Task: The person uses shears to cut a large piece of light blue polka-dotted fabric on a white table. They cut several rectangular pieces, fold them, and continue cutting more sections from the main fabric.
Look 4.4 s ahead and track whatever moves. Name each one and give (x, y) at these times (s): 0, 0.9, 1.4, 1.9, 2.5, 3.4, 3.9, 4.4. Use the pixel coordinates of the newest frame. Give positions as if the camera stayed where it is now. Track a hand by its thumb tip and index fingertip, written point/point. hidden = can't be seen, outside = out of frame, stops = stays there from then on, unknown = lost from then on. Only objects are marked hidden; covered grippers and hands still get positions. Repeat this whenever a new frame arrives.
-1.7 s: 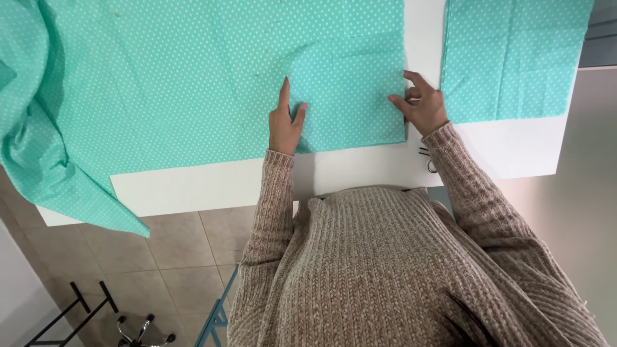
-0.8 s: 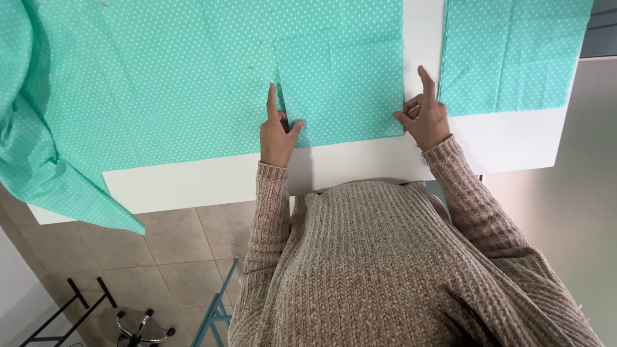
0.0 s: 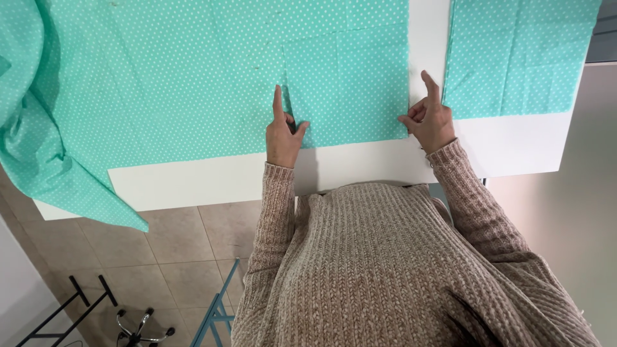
metal shears: (438, 116) (438, 116) (438, 116) (438, 116) (438, 116) (419, 121) (401, 149) (334, 165)
polka-dot fabric template square: (348, 89) (353, 71) (375, 68) stops
left hand: (306, 124)/(276, 87) (304, 40)/(288, 1) (370, 68)/(366, 37) (288, 95)/(306, 85) (360, 67)/(364, 37) (400, 135)/(412, 112) (296, 142)/(306, 135) (305, 143)/(315, 135)
right hand: (404, 118)/(425, 73) (342, 69)/(351, 29) (349, 56)/(356, 23) (336, 57)/(353, 18) (358, 92)/(368, 58) (414, 136)/(431, 126) (407, 156)/(399, 149) (324, 179)/(330, 170)

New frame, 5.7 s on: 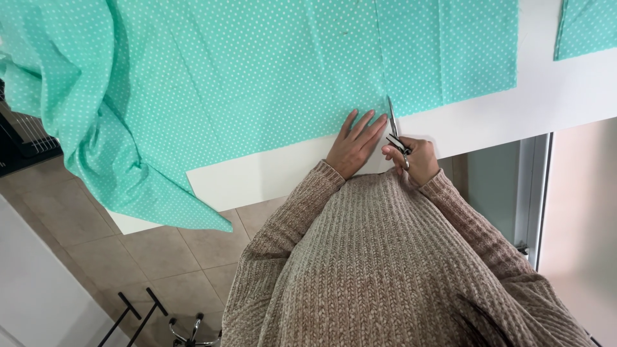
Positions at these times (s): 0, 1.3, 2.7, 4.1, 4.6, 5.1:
metal shears: (396, 135) (398, 115) (400, 93) (400, 67) (402, 56) (403, 45)
right hand: (384, 148)/(389, 157) (385, 129)/(395, 144) (386, 107)/(395, 124) (385, 84)/(395, 101) (388, 71)/(396, 88) (389, 61)/(395, 78)

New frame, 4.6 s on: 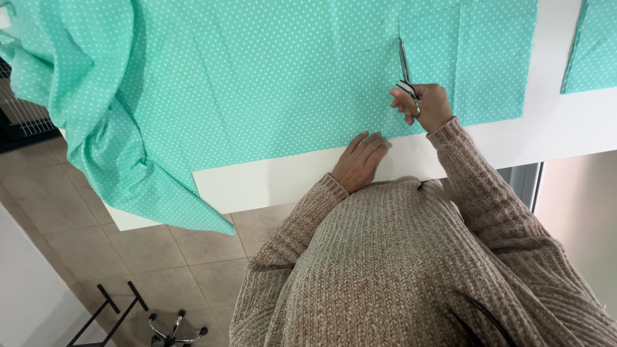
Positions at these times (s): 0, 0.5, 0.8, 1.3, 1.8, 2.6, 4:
metal shears: (407, 79) (408, 69) (408, 64) (406, 60) (406, 65) (483, 88) outside
left hand: (378, 153)/(388, 143) (378, 153)/(389, 143) (379, 154)/(389, 144) (379, 155)/(389, 145) (380, 154)/(390, 144) (395, 138)/(397, 112) (524, 95)/(503, 71)
right hand: (392, 91)/(398, 107) (394, 81)/(398, 97) (393, 75)/(398, 93) (390, 72)/(395, 89) (393, 78)/(398, 95) (458, 105)/(488, 93) outside

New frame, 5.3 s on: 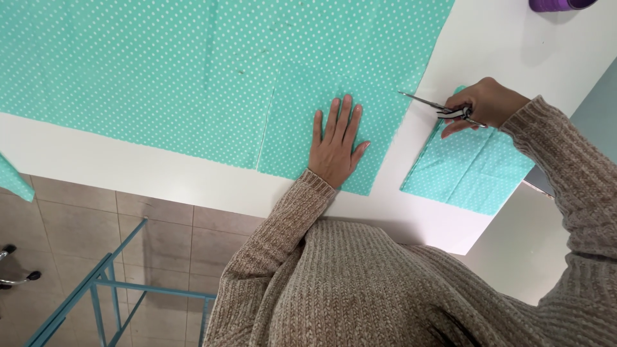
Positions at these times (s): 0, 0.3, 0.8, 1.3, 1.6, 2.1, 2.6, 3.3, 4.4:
metal shears: (443, 108) (439, 107) (436, 105) (432, 102) (424, 100) (427, 100) (418, 98) (407, 95) (388, 89)
right hand: (450, 138)/(451, 124) (447, 133)/(447, 122) (443, 131)/(444, 122) (438, 129)/(443, 121) (430, 127)/(434, 116) (432, 129)/(436, 118) (423, 127)/(427, 115) (414, 122)/(416, 111) (396, 116)/(398, 108)

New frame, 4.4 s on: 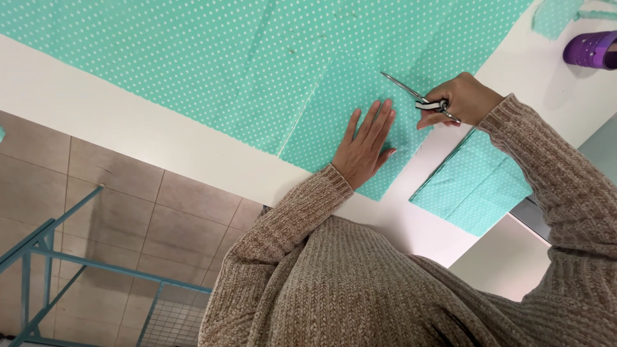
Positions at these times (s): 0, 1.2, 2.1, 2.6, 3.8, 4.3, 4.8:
metal shears: (421, 98) (406, 86) (398, 75) (389, 68) (419, 183) (425, 188) (461, 178)
polka-dot fabric template square: (357, 129) (357, 129) (357, 129) (357, 129) (378, 125) (378, 127) (393, 138)
left hand: (396, 143)/(394, 108) (397, 143)/(398, 109) (399, 146)/(394, 108) (400, 145)/(395, 109) (358, 62)/(337, 47) (347, 56)/(344, 46) (386, 138)/(385, 138)
right hand: (424, 126)/(427, 118) (408, 116)/(419, 110) (395, 105)/(406, 99) (388, 100)/(401, 94) (400, 195)/(403, 189) (404, 199)/(407, 195) (426, 179)/(453, 168)

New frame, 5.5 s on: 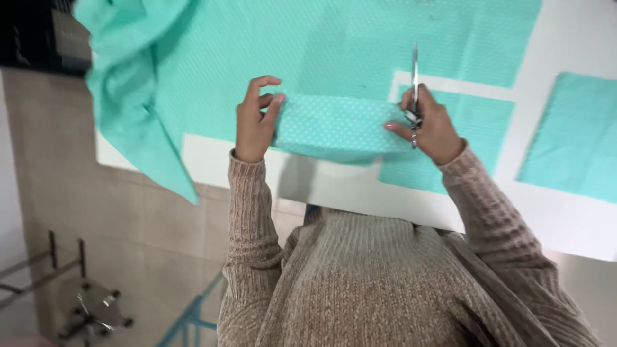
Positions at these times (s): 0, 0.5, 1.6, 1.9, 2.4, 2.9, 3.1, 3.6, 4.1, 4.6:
metal shears: (415, 104) (403, 91) (405, 159) (406, 158) (405, 160) (440, 156) (412, 153) (398, 142) (415, 147) (453, 115)
polka-dot fabric template square: (342, 125) (331, 116) (350, 126) (350, 126) (349, 126) (345, 124) (340, 127) (348, 125) stops
left hand: (282, 94)/(277, 81) (285, 64)/(288, 53) (300, 145)/(288, 109) (300, 145)/(288, 108) (300, 146)/(286, 107) (300, 138)/(283, 105) (299, 128)/(281, 96) (298, 120)/(291, 90) (312, 121)/(311, 102) (357, 128)/(350, 101)
right hand: (386, 122)/(405, 102) (379, 97)/(402, 87) (383, 171)/(405, 162) (382, 171)/(404, 162) (383, 171)/(404, 164) (420, 153)/(431, 157) (395, 154)/(406, 153) (379, 147)/(391, 145) (392, 160)/(407, 144) (452, 136)/(453, 126)

